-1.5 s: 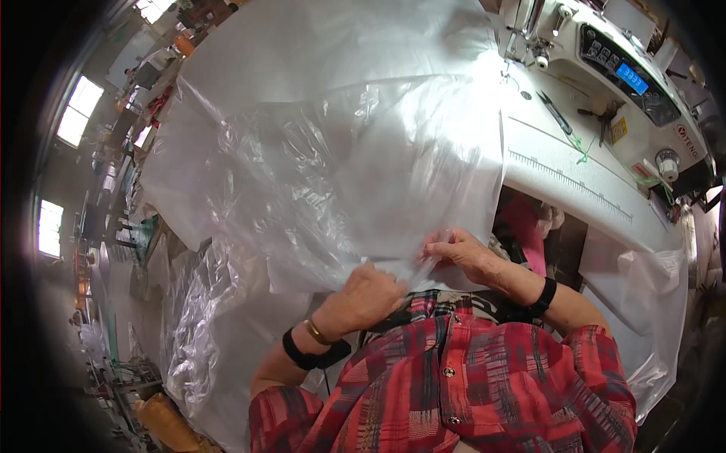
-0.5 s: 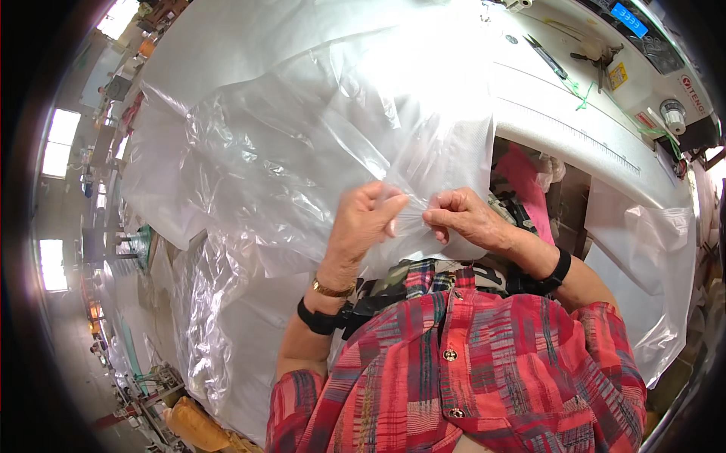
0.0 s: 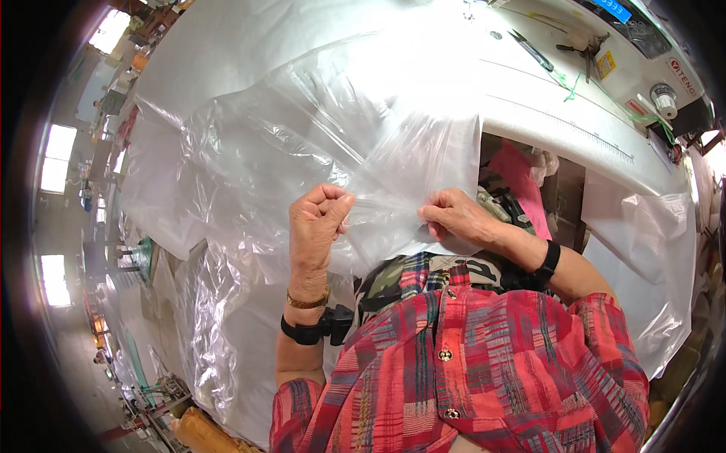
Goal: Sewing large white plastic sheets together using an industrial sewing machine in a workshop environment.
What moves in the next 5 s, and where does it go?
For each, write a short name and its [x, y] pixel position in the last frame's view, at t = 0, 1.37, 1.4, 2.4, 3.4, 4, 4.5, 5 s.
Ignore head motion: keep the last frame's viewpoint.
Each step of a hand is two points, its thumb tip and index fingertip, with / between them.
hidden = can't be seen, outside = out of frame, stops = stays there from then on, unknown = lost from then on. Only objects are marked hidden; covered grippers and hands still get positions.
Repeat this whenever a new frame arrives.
clear plastic sheet: [318, 159] [309, 175] [309, 176] [312, 154] [311, 167] [321, 140] [319, 96] [315, 79]
large white plastic sheet: [295, 91] [297, 116] [296, 117] [280, 89] [278, 120] [305, 69] [303, 37] [305, 28]
left hand: [349, 194]/[347, 197] [434, 239]/[433, 238] [434, 239]/[432, 239] [428, 250]/[423, 248] [424, 256]/[432, 233] [424, 230]/[439, 219] [442, 120]/[447, 125] [444, 54]/[450, 53]
right hand: [420, 213]/[430, 227] [431, 292]/[441, 286] [429, 295]/[438, 288] [414, 208]/[406, 198] [470, 62]/[465, 60] [464, 64]/[471, 58] [460, 63]/[467, 53] [459, 57]/[465, 52]

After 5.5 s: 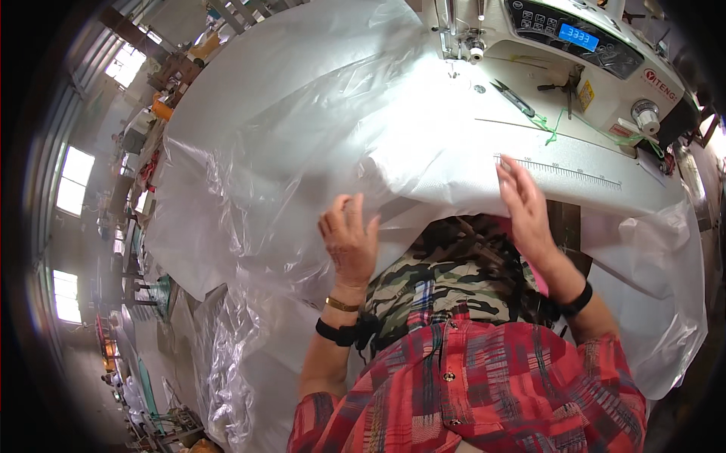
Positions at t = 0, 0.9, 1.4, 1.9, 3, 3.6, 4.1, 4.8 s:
clear plastic sheet: [306, 170] [332, 192] [329, 196] [325, 209] [316, 225] [314, 204] [322, 221] [335, 185]
large white plastic sheet: [284, 125] [284, 125] [284, 125] [284, 125] [303, 172] [294, 146] [294, 174] [315, 139]
left hand: [374, 216]/[361, 197] [323, 239]/[317, 249] [411, 267]/[404, 247] [425, 277]/[424, 276] [422, 290]/[414, 293] [405, 304]/[403, 301] [410, 300]/[411, 294] [407, 292]/[424, 276]
right hand: [502, 189]/[501, 161] [384, 293]/[378, 298] [403, 313]/[405, 316] [507, 234]/[528, 204] [427, 360]/[428, 344] [365, 303]/[354, 291] [459, 141]/[447, 137] [450, 126]/[452, 116]

